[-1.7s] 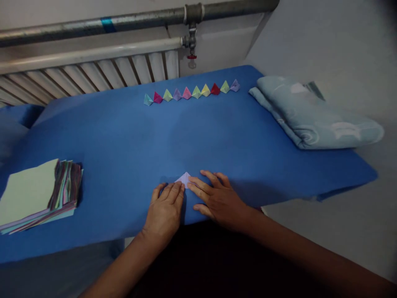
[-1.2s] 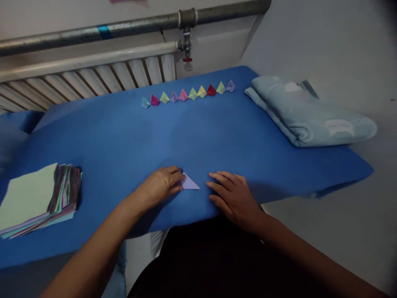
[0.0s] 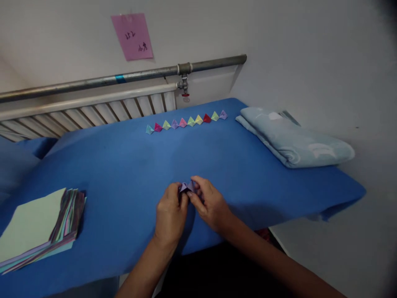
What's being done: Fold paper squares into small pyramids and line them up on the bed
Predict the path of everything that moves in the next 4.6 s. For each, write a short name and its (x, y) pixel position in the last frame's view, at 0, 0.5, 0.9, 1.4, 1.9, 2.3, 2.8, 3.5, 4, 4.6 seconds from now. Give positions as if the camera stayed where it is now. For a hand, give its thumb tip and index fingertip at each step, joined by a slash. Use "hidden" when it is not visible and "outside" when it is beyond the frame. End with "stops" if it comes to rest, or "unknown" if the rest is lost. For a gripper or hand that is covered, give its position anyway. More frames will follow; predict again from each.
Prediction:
lavender folded paper: (187, 187) (190, 192) (190, 195) (185, 201) (181, 205) (181, 203) (185, 205) stops
left hand: (183, 191)/(183, 185) (188, 195)/(184, 191) (182, 196)/(184, 193) (182, 197)/(175, 189) (178, 192)/(179, 199) (178, 190)/(178, 196) (178, 203)/(185, 197) (182, 216)/(188, 200) (183, 213)/(185, 202) (180, 209)/(182, 206)
right hand: (191, 192)/(189, 178) (199, 191)/(190, 187) (199, 193)/(189, 196) (188, 198)/(190, 192) (183, 209)/(183, 195) (183, 210)/(183, 195) (188, 205)/(185, 202) (195, 210)/(185, 208) (192, 208)/(185, 206) (190, 203)/(186, 203)

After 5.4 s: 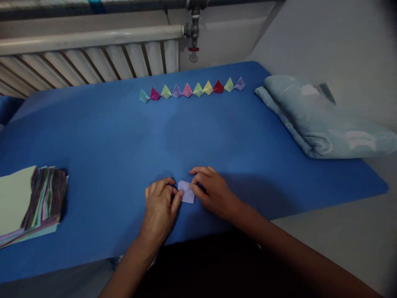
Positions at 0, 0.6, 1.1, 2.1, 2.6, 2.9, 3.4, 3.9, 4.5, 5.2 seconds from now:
lavender folded paper: (186, 192) (186, 192) (186, 193) (185, 194) (187, 189) (193, 194) (189, 200) stops
left hand: (181, 190)/(178, 194) (181, 191)/(176, 195) (180, 192)/(185, 186) (179, 190)/(181, 186) (186, 191)/(181, 183) (187, 199)/(182, 198) (178, 200)/(184, 200) (179, 206)/(187, 200) (182, 206)/(186, 204) (183, 202)/(191, 195)
right hand: (193, 182)/(192, 188) (192, 182)/(192, 187) (192, 183)/(196, 186) (211, 180)/(211, 182) (203, 192)/(202, 182) (195, 201)/(195, 204) (200, 196)/(189, 196) (198, 203)/(185, 198) (198, 203)/(191, 202) (195, 206)/(192, 205)

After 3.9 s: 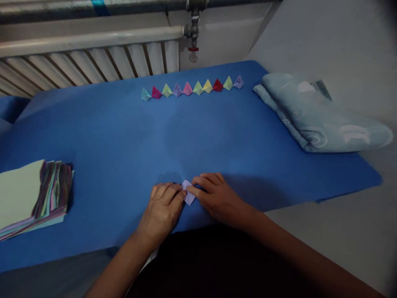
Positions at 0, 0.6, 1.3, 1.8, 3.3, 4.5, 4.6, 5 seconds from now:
left hand: (181, 197)/(188, 192) (182, 197)/(187, 195) (184, 193)/(192, 187) (183, 195)/(188, 190) (183, 185)/(185, 183) (175, 204)/(187, 193) (173, 205)/(185, 193) (188, 197)/(190, 193)
right hand: (198, 194)/(186, 190) (199, 194)/(192, 193) (196, 196)/(193, 196) (196, 194)/(193, 195) (198, 190)/(193, 191) stops

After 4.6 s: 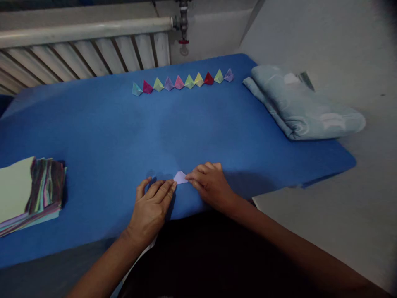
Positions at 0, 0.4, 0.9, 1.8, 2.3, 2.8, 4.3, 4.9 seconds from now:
lavender folded paper: (181, 178) (185, 177) (186, 177) (168, 127) stops
left hand: (167, 194)/(179, 183) (182, 186)/(184, 183) (182, 180)/(186, 180) (164, 129)/(167, 128) (164, 133)/(165, 128) (163, 129)/(161, 128) (165, 128)/(168, 131) (166, 130)/(169, 134)
right hand: (191, 179)/(186, 179) (192, 179)/(186, 178) (197, 175)/(191, 177) (171, 131)/(166, 126) (170, 131)/(165, 130) (170, 127)/(164, 127) (169, 127)/(170, 134) (170, 125)/(167, 126)

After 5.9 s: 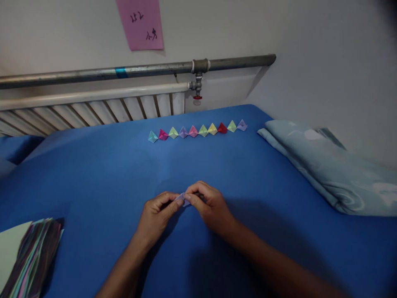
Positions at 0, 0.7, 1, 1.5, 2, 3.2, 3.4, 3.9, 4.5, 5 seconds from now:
lavender folded paper: (183, 199) (184, 204) (185, 202) (185, 201) (188, 256) (188, 266) stops
left hand: (183, 199)/(186, 201) (185, 202)/(185, 208) (188, 207)/(186, 212) (189, 206)/(182, 215) (168, 237)/(167, 231) (186, 280)/(187, 269) (185, 279)/(187, 269) (180, 268)/(181, 264) (181, 261)/(180, 268) (181, 270)/(187, 258)
right hand: (186, 194)/(185, 200) (185, 196)/(184, 202) (184, 194)/(184, 199) (185, 191)/(187, 195) (183, 243)/(184, 246) (195, 273)/(188, 265) (196, 269)/(191, 266) (191, 261)/(192, 258) (190, 259)/(194, 257) (189, 255)/(195, 257)

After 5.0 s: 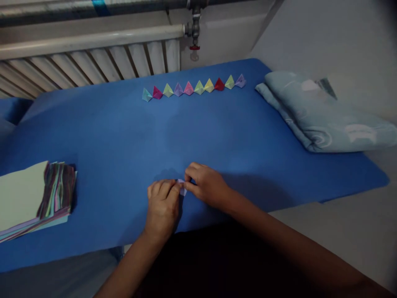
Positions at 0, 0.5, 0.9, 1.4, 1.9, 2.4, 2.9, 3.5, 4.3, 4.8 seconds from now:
lavender folded paper: (182, 187) (181, 188) (181, 187) (181, 187) (181, 187) (187, 181) (190, 180) (191, 186) (189, 184) (189, 183)
left hand: (176, 189)/(181, 183) (172, 200)/(181, 186) (168, 205)/(177, 190) (174, 198)/(178, 189) (179, 183)/(182, 180) (187, 182)/(180, 175) (189, 184)/(191, 177) (186, 190)/(191, 188) (186, 189)/(188, 188) (185, 184)/(185, 188)
right hand: (183, 183)/(187, 184) (183, 183)/(188, 184) (184, 183)/(189, 184) (190, 180)/(189, 182) (192, 181)/(191, 181) (198, 181)/(198, 181) (192, 184)/(198, 189) (196, 189)/(192, 189) (195, 185)/(195, 185) (191, 182)/(196, 185)

